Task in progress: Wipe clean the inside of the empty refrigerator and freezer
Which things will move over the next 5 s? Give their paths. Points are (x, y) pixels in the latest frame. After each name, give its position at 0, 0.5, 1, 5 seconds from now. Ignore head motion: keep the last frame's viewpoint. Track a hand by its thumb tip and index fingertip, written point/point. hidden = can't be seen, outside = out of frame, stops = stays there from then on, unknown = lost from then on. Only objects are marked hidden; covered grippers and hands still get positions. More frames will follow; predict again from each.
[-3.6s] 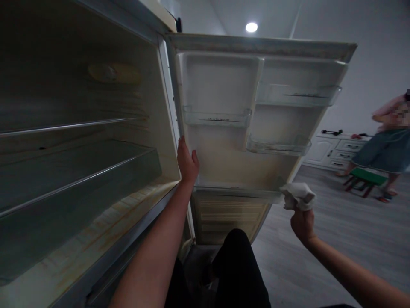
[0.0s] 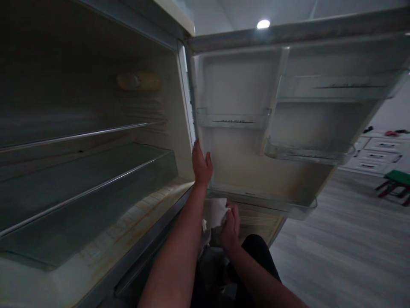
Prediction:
white cleaning cloth: (215, 213) (229, 157) (249, 166) hidden
white refrigerator door with clear shelves: (282, 120) (282, 120) (282, 120) (57, 146)
right hand: (230, 211)/(223, 212) (223, 157)/(219, 137) (259, 172)/(244, 169) unknown

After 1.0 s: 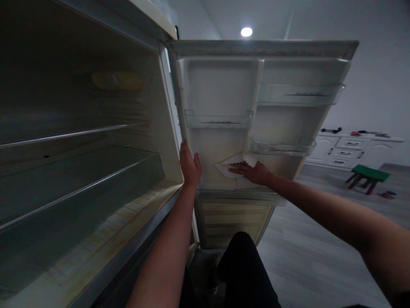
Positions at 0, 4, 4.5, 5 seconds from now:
white cleaning cloth: (236, 166) hidden (180, 258) (175, 256)
white refrigerator door with clear shelves: (256, 121) (16, 151) (15, 157) (15, 157)

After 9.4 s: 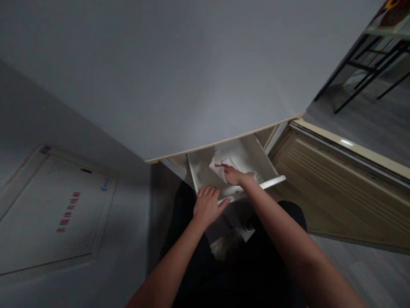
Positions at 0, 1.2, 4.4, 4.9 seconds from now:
left hand: (231, 201)/(225, 195) (233, 206)/(221, 200) (212, 198)/(205, 180) (221, 199)/(206, 179)
right hand: (219, 178)/(213, 174) (229, 161)/(231, 155) unknown

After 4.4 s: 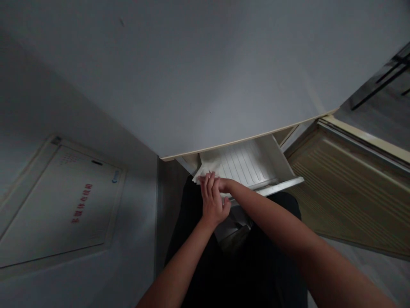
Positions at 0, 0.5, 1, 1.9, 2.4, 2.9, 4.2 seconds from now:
white cleaning cloth: hidden hidden (270, 179) (267, 156) (269, 170) (230, 194) (251, 195)
left hand: (225, 196)/(219, 178) (236, 199)/(219, 177) (234, 196)/(221, 177) (231, 194)/(225, 180) (225, 194)/(224, 181) (223, 194)/(225, 181) (232, 193)/(227, 183)

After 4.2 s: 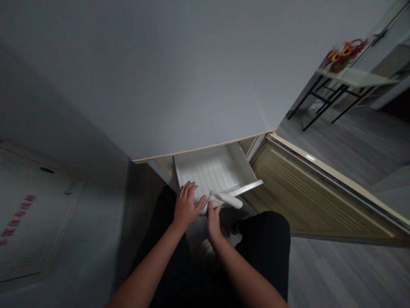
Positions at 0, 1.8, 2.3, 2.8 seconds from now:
white cleaning cloth: (222, 200) (229, 205) (209, 213) (250, 198)
left hand: (203, 198)/(200, 188) (197, 196)/(196, 187) (197, 196)/(195, 187) (219, 224)/(223, 208)
right hand: (211, 202)/(216, 194) (234, 197)/(217, 186) (221, 192)/(209, 184) (250, 190)/(238, 184)

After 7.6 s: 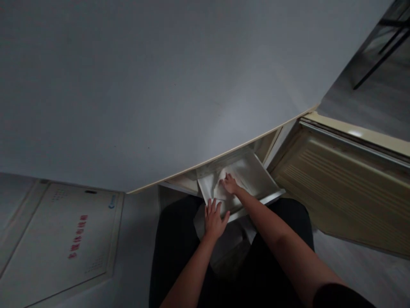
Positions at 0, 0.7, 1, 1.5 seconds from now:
white cleaning cloth: (225, 185) (240, 174) (222, 183) (239, 179)
right hand: (220, 181)/(219, 182) (234, 170)/(239, 161) (218, 190)/(220, 175) (235, 188)/(240, 170)

